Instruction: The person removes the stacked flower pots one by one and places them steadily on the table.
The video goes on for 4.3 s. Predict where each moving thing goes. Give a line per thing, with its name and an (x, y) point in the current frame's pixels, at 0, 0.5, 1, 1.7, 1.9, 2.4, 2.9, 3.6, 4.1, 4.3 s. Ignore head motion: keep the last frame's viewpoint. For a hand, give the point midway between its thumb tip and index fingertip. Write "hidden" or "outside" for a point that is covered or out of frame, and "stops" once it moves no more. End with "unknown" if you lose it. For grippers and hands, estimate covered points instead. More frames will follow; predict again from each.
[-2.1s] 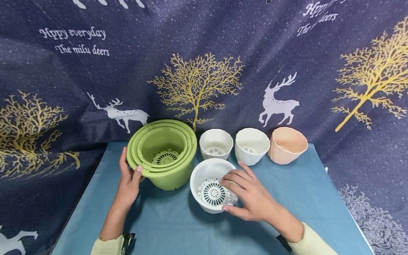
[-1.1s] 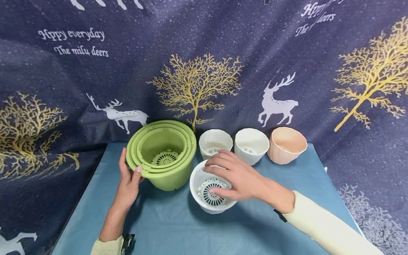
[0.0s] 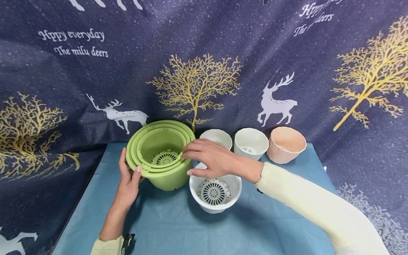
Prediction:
right hand: (183, 166) (174, 167) (171, 169) (168, 168) (168, 168) (170, 170) (173, 165) (170, 164) stops

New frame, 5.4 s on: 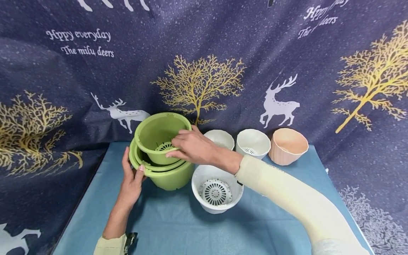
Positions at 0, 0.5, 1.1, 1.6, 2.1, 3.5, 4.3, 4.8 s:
small green flower pot: (163, 138) (164, 136) (166, 133) (169, 129) (175, 128) (209, 131) (231, 138) (243, 145)
right hand: (173, 155) (175, 150) (179, 146) (185, 144) (194, 145) (223, 155) (245, 168) (259, 175)

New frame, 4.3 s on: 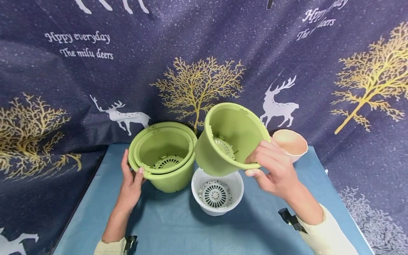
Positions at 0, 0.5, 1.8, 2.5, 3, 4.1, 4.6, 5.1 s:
small green flower pot: (231, 140) (244, 146) (275, 157) (283, 162) (282, 166) (271, 178) (270, 181) (271, 183)
right hand: (246, 170) (259, 177) (283, 191) (291, 197) (287, 201) (274, 206) (272, 209) (270, 210)

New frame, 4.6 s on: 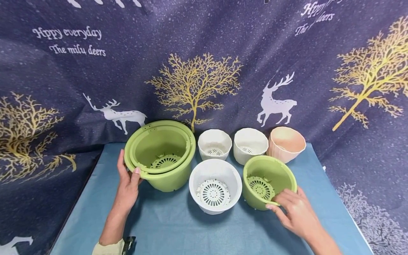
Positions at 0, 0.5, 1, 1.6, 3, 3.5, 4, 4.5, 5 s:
small green flower pot: (268, 183) (269, 185) (261, 189) stops
right hand: (270, 208) (269, 208) (263, 203) (262, 194) (241, 181) (230, 175) (218, 169) (207, 162) (194, 162)

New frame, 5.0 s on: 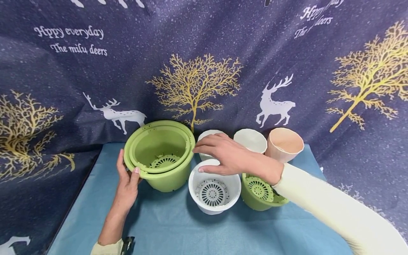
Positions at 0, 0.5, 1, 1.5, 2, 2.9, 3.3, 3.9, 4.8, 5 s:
right hand: (195, 161) (183, 164) (173, 166) (169, 170) (169, 171) (173, 174) (173, 174) (173, 174) (173, 170) (174, 169)

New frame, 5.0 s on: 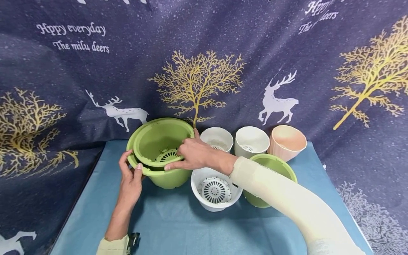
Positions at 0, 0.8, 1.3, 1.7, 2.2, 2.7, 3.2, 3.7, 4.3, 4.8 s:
medium green flower pot: (163, 144) (161, 143) (161, 141) (161, 139) (161, 135) (163, 131) (166, 126) (170, 122) (182, 115) (200, 116)
right hand: (176, 166) (175, 165) (175, 163) (177, 160) (178, 155) (180, 150) (187, 146) (194, 145) (209, 142) (223, 146)

